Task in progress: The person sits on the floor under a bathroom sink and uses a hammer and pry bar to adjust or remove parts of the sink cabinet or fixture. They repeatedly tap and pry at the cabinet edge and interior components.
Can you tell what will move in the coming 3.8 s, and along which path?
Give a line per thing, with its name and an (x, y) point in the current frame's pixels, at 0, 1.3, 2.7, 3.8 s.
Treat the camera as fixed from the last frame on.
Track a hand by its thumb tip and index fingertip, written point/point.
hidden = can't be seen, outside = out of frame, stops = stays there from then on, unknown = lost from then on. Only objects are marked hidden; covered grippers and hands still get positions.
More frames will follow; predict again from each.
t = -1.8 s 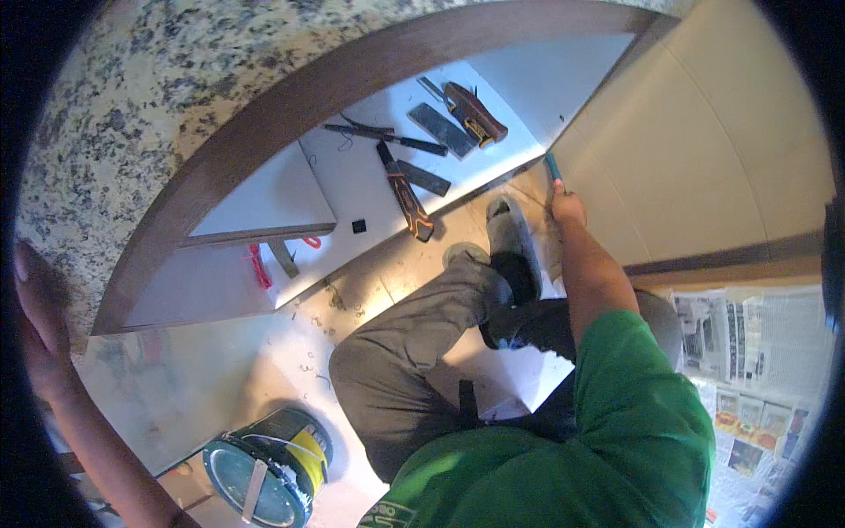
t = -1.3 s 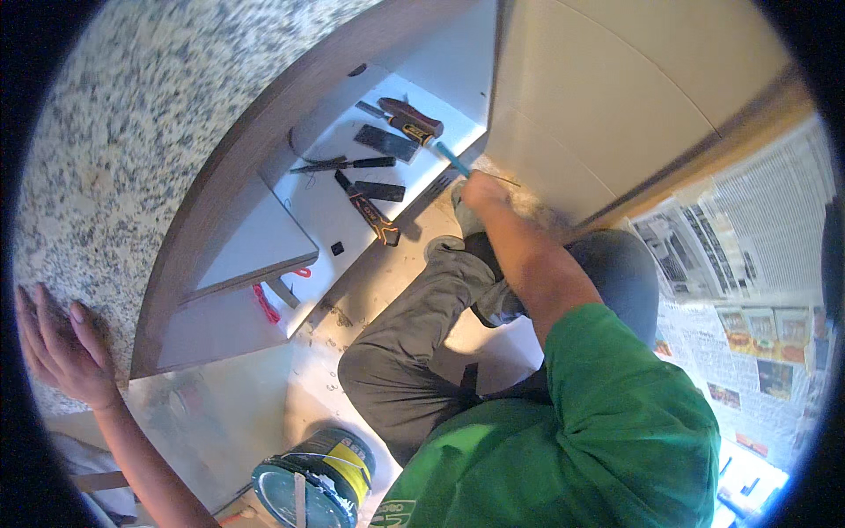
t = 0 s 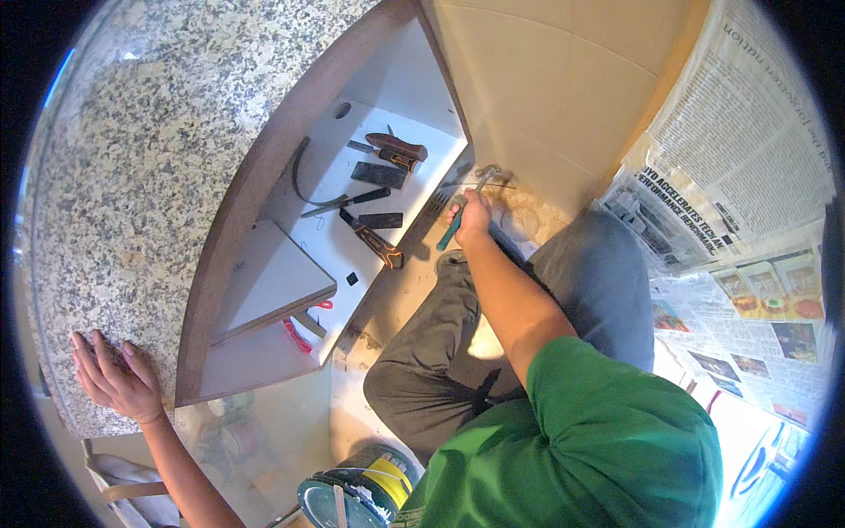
claw hammer with teal handle: (467, 207) (481, 182) (469, 233) (575, 354)
left hand: (117, 343)/(90, 329) (115, 340)/(89, 326) (177, 334)/(133, 325) (418, 414)/(418, 419)
right hand: (467, 193)/(466, 194) (476, 173)/(473, 172) (447, 230)/(457, 237) (561, 340)/(568, 357)

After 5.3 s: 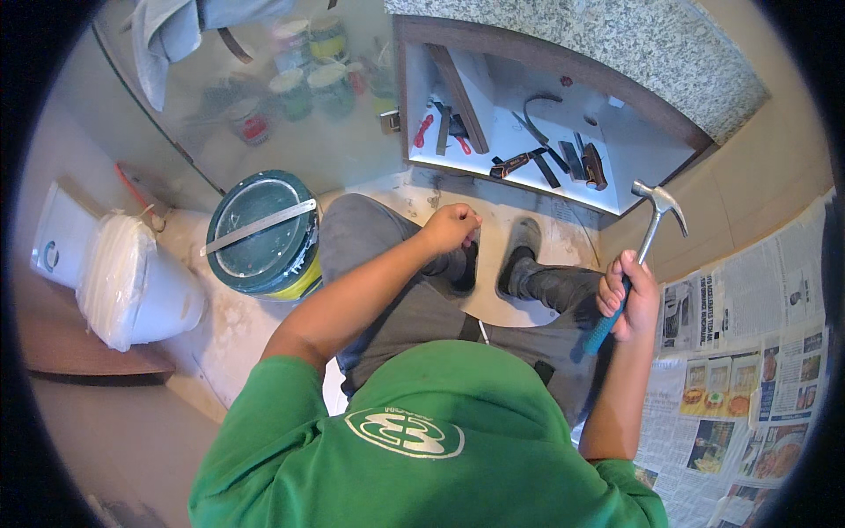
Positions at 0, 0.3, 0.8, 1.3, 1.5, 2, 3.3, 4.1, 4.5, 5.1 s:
black and orange utility knife: (516, 162) (516, 162) (516, 162) (516, 162) (516, 162) (516, 162) (516, 162) (523, 164) (524, 166) (494, 212)
left hand: (480, 219)/(475, 228) (470, 212)/(472, 213) (408, 176)/(410, 179) (405, 171)/(408, 171) (406, 171)/(408, 172) (408, 173)/(408, 172) (409, 172)/(407, 172) (520, 173)/(511, 165) (520, 173)/(513, 166) (511, 215)/(502, 205)
right hand: (632, 252)/(622, 268) (624, 243)/(616, 248) (645, 255)/(640, 259) (650, 262)/(644, 267) (649, 261)/(643, 266) (649, 259)/(643, 268) (644, 258)/(639, 266) (640, 268)/(636, 270) stops

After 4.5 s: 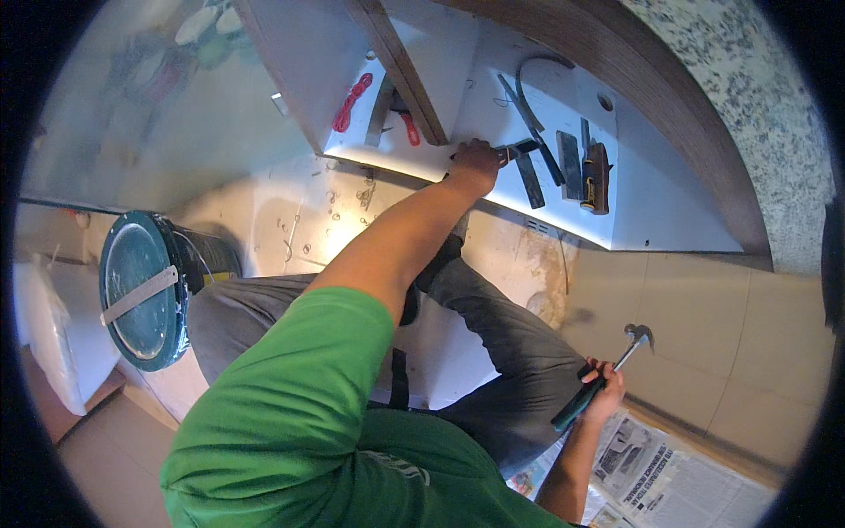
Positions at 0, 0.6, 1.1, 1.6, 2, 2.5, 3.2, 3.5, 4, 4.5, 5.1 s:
black and orange utility knife: (502, 156) (436, 289) (417, 356) (417, 347) (360, 343) (341, 263) (303, 178) (303, 171) (301, 169) stops
left hand: (494, 173)/(485, 159) (453, 311)/(445, 279) (416, 365)/(426, 338) (401, 342)/(423, 342) (361, 333)/(367, 328) (345, 249)/(353, 249) (306, 184)/(309, 171) (306, 178)/(308, 162) stops
right hand: (611, 367)/(603, 368) (614, 366)/(603, 365) (609, 366)/(599, 364) (608, 364)/(600, 361) (617, 356)/(607, 354) (617, 358)/(607, 356) (622, 358)/(611, 359) stops

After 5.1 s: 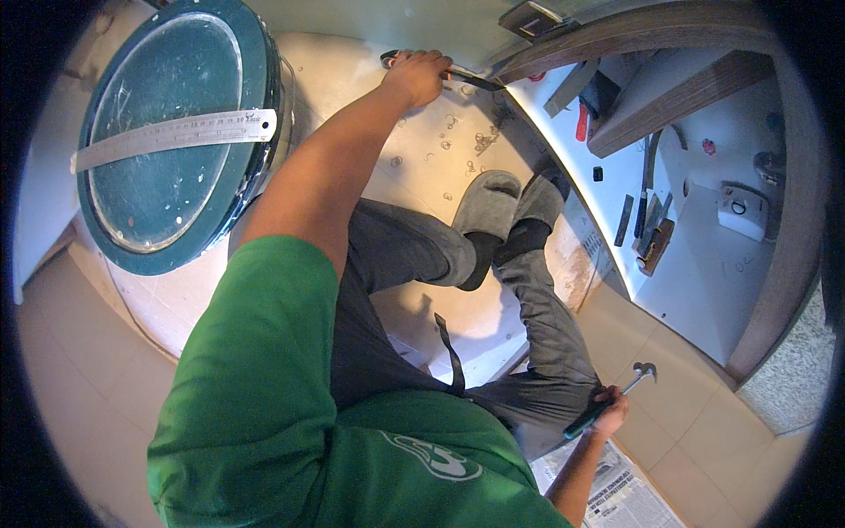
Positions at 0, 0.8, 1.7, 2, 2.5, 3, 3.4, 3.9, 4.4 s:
black and orange utility knife: (442, 71) (445, 83) (533, 125) (543, 122) stops
left hand: (435, 78)/(447, 63) (439, 84)/(447, 74) (533, 113)/(533, 116) (542, 109)/(537, 109) stops

